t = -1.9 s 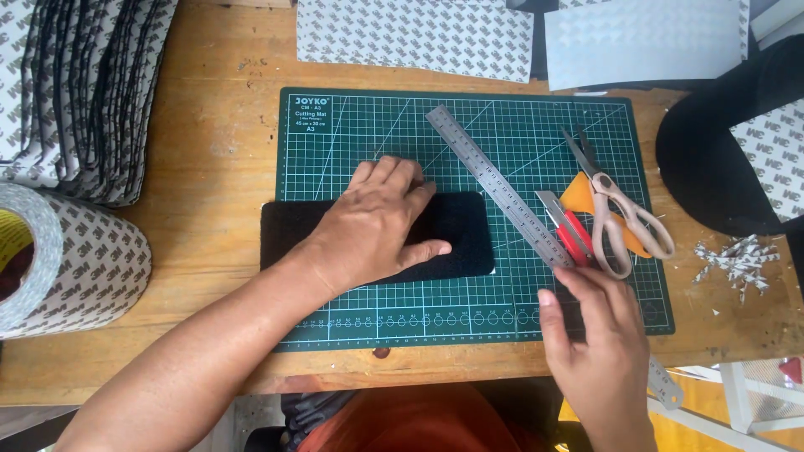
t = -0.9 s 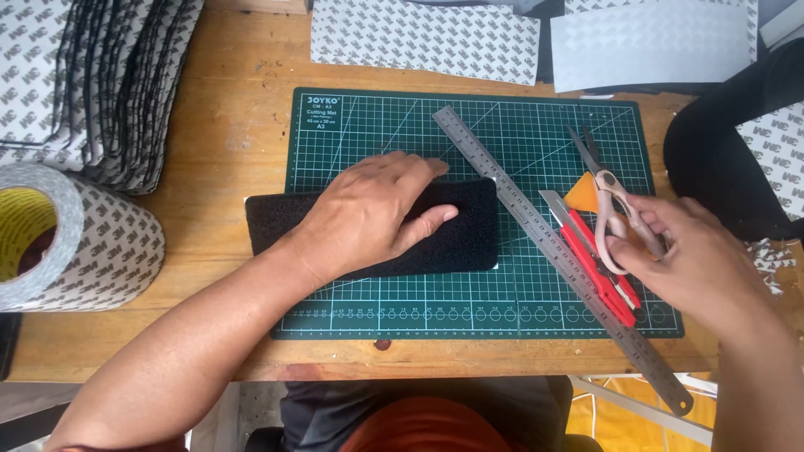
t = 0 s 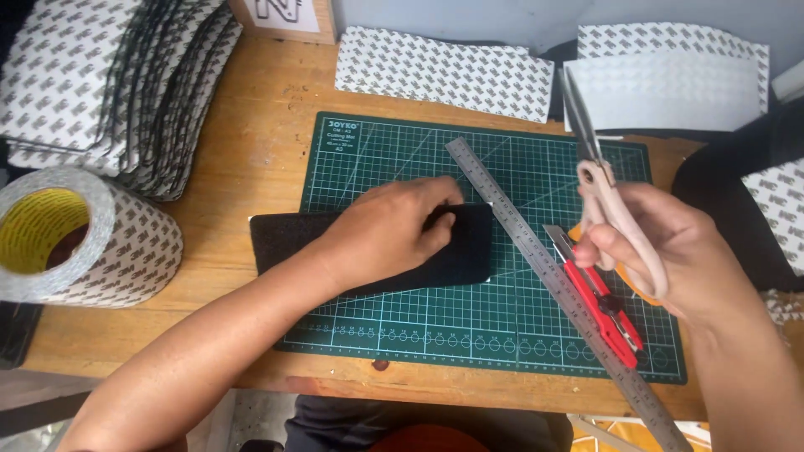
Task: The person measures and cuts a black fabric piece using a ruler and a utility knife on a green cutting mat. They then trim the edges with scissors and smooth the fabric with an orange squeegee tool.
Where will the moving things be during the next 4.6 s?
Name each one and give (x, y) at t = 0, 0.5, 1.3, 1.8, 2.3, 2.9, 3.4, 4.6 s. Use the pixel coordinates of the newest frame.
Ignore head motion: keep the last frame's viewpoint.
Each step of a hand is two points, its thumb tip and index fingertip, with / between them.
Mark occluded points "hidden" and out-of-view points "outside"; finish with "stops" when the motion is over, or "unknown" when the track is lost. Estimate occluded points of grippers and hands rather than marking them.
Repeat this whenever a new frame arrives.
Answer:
black fabric piece with white printed backing: (374, 251) (380, 228) (390, 227) (389, 228) (387, 228) (381, 225) (380, 230) (440, 272)
scissors with pale pink handles: (599, 188) (565, 186) (528, 231) (523, 228) (521, 233) (523, 238) (527, 216) (575, 177)
left hand: (450, 220)/(459, 206) (470, 187)/(467, 177) (484, 205)/(483, 189) (484, 208)/(484, 193) (482, 207)/(480, 195) (479, 209)/(477, 196) (476, 210)/(472, 196) (471, 201)/(466, 213)
right hand: (596, 238)/(583, 205) (574, 244)/(530, 191) (550, 293)/(505, 240) (541, 291)/(503, 245) (529, 295)/(504, 249) (531, 293)/(506, 237) (540, 284)/(518, 222) (556, 237)/(538, 189)

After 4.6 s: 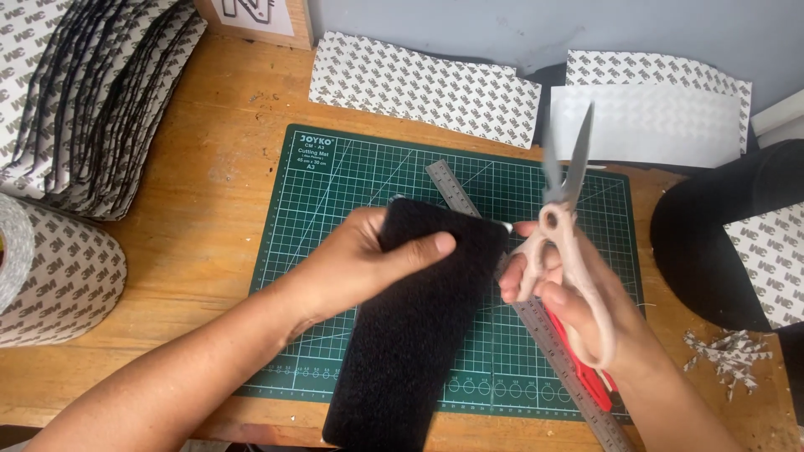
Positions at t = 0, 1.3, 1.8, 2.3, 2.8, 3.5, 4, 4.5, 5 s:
black fabric piece with white printed backing: (412, 324) (412, 321) (412, 320) (412, 319) (407, 317) (420, 229) (443, 261) (402, 269) (378, 299)
scissors with pale pink handles: (560, 231) (519, 262) (518, 261) (518, 260) (516, 258) (553, 228) (527, 249) (555, 232) (530, 239)
left hand: (449, 248)/(443, 258) (445, 240)/(420, 259) (445, 239)/(422, 256) (442, 237)/(419, 254) (441, 234)/(420, 251) (374, 149)/(383, 139) (409, 184)/(377, 130) (480, 292)/(465, 269) (478, 288)/(466, 240)
right hand: (537, 290)/(519, 232) (520, 326)/(498, 290) (521, 326)/(498, 288) (515, 322)/(496, 274) (512, 318)/(496, 265) (513, 292)/(515, 238) (511, 308)/(511, 250) (526, 294)/(521, 237) (497, 302)/(502, 245)

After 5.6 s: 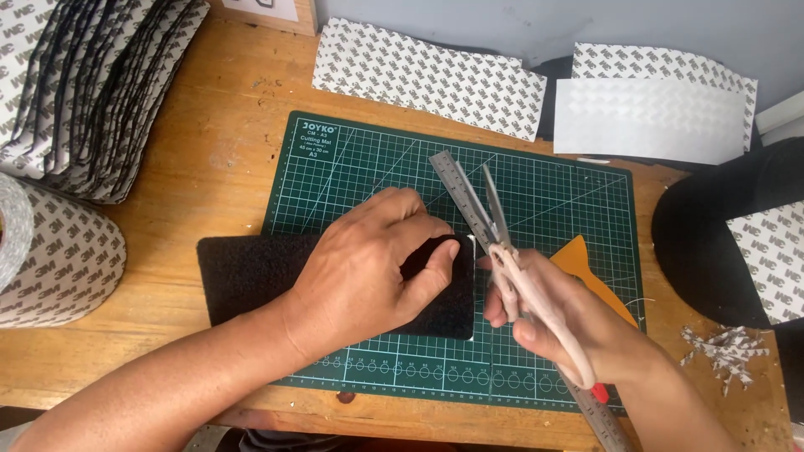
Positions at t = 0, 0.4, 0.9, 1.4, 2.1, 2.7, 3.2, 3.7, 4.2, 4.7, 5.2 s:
black fabric piece with white printed backing: (337, 286) (333, 285) (335, 287) (330, 285) (327, 285) (327, 284) (325, 283) (381, 313) (426, 342) (417, 359) (403, 334)
scissors with pale pink handles: (509, 265) (499, 276) (497, 283) (493, 282) (492, 282) (492, 282) (493, 264) (537, 241) (567, 216) (544, 234) (508, 260)
left hand: (450, 251)/(444, 236) (449, 250)/(449, 236) (449, 252)/(452, 241) (446, 253)/(444, 246) (445, 253)/(439, 249) (444, 252)/(440, 249) (441, 251)/(438, 247) (434, 224)/(442, 217) (449, 234)/(449, 247) (461, 270)/(466, 242) (441, 220)/(438, 221)
right hand: (520, 326)/(482, 270) (513, 342)/(479, 291) (514, 347)/(477, 287) (499, 346)/(475, 287) (494, 344)/(475, 286) (493, 335)/(474, 283) (499, 323)/(481, 276) (498, 304)/(504, 246) (517, 272)/(538, 220) (503, 291)/(518, 237) (514, 321)/(489, 268)

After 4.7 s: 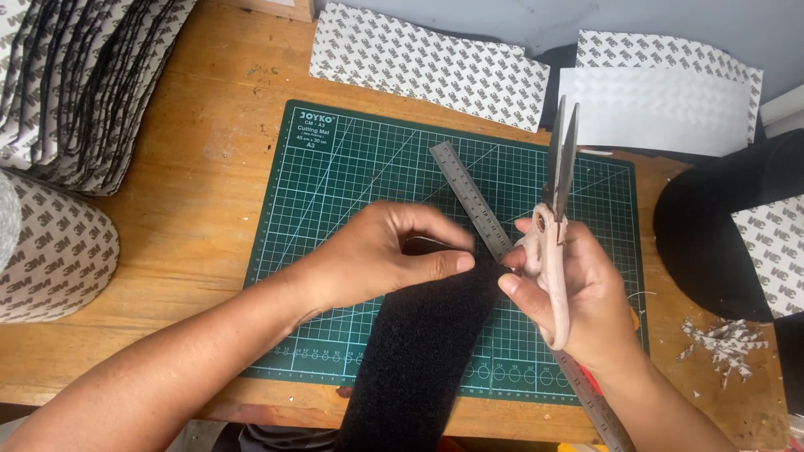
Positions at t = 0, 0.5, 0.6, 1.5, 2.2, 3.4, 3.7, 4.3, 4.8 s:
black fabric piece with white printed backing: (420, 352) (406, 327) (406, 327) (402, 327) (400, 326) (399, 294) stops
scissors with pale pink handles: (549, 226) (513, 252) (512, 251) (509, 256) (507, 256) (520, 239) (519, 225) (500, 243) (495, 251)
left hand: (465, 262)/(470, 234) (445, 211)/(441, 212) (446, 212)/(443, 213) (447, 214)/(442, 216) (445, 213)/(443, 217) (410, 186)/(412, 155) (395, 152)/(409, 139) (461, 257)/(457, 244) (458, 247)/(464, 245)
right hand: (506, 284)/(522, 229) (519, 314)/(493, 261) (520, 314)/(493, 262) (511, 318)/(491, 260) (505, 310)/(489, 269) (501, 294)/(514, 226) (500, 273)/(537, 198) (528, 260)/(528, 212) (520, 255)/(519, 218)

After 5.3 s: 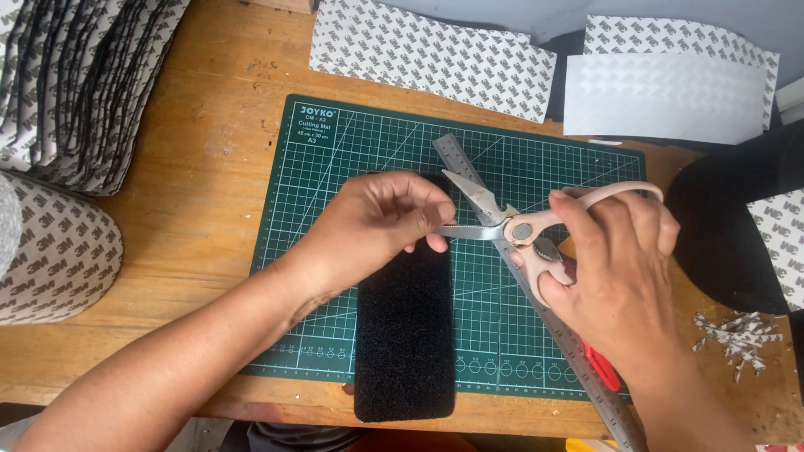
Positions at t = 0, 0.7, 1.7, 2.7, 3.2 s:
scissors with pale pink handles: (530, 231) (517, 237) (503, 249) (579, 198) (585, 198)
left hand: (447, 214)/(452, 216) (456, 232)/(452, 227) (459, 239)/(459, 231) (448, 214)/(455, 205) (466, 237)/(476, 231)
right hand: (538, 254)/(559, 200) (538, 259)/(544, 205) (530, 262)/(529, 216) (573, 257)/(601, 186) (598, 245)/(613, 192)

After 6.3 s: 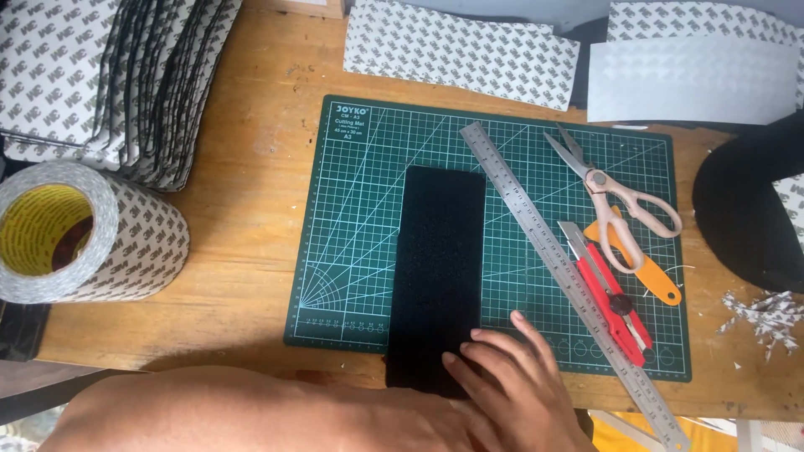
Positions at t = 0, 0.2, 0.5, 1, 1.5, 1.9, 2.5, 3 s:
black fabric piece with white printed backing: (437, 281) (456, 279) (569, 249) (481, 279) (575, 240) (580, 247) (580, 255) (577, 261)
right hand: (454, 413)/(442, 353) (516, 376)/(517, 344) (657, 346)/(632, 335) (547, 417)/(541, 374) (671, 367)/(642, 338) (676, 378)/(658, 336) (679, 367)/(655, 333) (673, 362)/(655, 330)

